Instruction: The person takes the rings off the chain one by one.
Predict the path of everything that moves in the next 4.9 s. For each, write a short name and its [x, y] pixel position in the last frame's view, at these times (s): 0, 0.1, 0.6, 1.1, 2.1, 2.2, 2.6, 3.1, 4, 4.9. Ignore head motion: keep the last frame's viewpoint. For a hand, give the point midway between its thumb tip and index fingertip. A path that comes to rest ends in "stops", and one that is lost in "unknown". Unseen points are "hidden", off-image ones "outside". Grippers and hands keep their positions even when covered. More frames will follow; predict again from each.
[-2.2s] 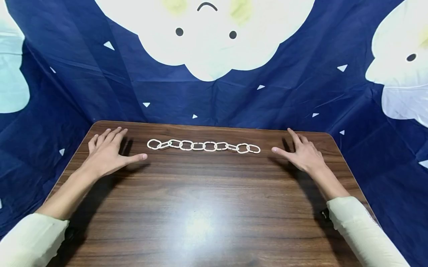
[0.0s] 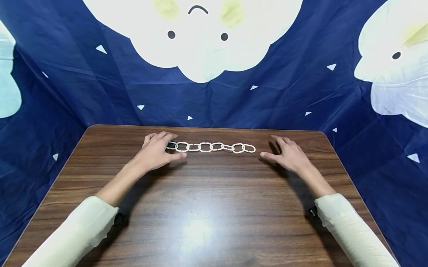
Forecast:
left hand: [174, 145] [177, 145] [187, 147] [195, 148] [208, 149] [209, 149] [216, 152] [223, 152] [234, 156] [240, 154]

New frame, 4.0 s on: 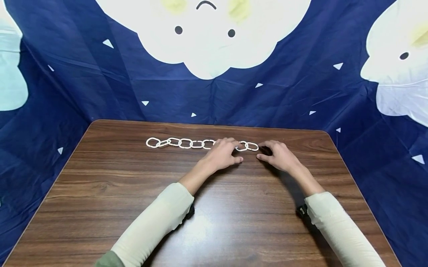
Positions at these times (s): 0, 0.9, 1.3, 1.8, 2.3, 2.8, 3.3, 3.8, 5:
white plastic link chain: [197, 144] [197, 144] [198, 145] [199, 145] [200, 145] [199, 145] [197, 146] [190, 145] [182, 144]
white plastic ring: [252, 147] [252, 147] [252, 147] [251, 148] [249, 148] [245, 144] [241, 140] [234, 136] [228, 123]
white plastic ring: [242, 146] hidden hidden hidden hidden [240, 150] [238, 147] [231, 145] [225, 134]
left hand: [238, 153] [244, 152] [243, 153] [241, 155] [240, 152] [237, 149] [232, 142] [225, 137] [218, 126]
right hand: [253, 150] [250, 150] [249, 149] [248, 150] [244, 147] [241, 142] [238, 137] [231, 133] [224, 125]

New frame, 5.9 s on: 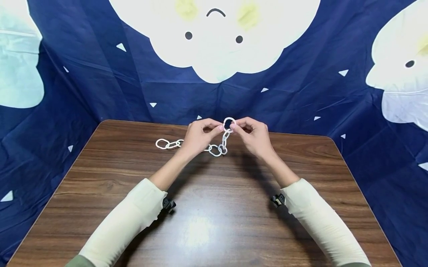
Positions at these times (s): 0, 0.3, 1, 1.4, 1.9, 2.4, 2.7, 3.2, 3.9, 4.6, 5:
white plastic ring: [229, 125] [229, 125] [229, 128] [231, 134] [232, 139] [233, 141] [233, 143] [239, 146] [258, 149] [271, 149] [277, 147]
left hand: [218, 127] [217, 132] [217, 137] stops
right hand: [226, 126] [226, 127] [226, 129] [227, 132] [229, 136] [229, 140] [230, 141] [236, 144] [255, 148] [267, 148] [273, 146]

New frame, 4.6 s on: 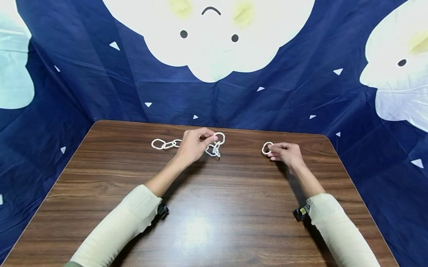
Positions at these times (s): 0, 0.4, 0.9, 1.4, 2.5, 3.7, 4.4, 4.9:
white plastic ring: [267, 148] [274, 146] [279, 142] stops
right hand: [263, 147] [270, 145] [275, 141] [277, 141] [280, 142] [267, 145] [255, 147] [248, 148]

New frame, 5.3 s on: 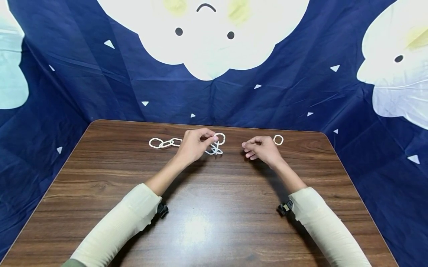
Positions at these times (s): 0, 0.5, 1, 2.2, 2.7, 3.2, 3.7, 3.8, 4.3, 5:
left hand: [211, 138] [212, 138] [212, 138] [214, 139] [214, 138] [212, 139] [211, 141] [210, 142] [213, 146] [214, 148]
right hand: [238, 146] [232, 140] [224, 137] [217, 139] [216, 137] [215, 137] [217, 134] stops

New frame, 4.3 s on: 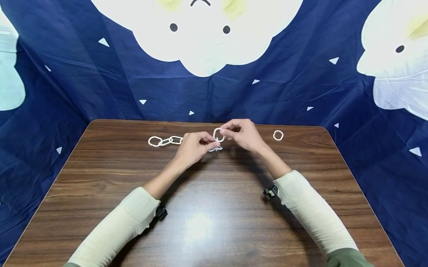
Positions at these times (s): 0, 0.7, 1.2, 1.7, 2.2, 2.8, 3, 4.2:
white plastic ring: [219, 135] [219, 134] [220, 134] [220, 135] [220, 135] [221, 135] [221, 135] [245, 142]
right hand: [215, 131] [215, 130] [218, 132] [219, 135] [219, 135] [219, 134] [220, 134] [244, 141]

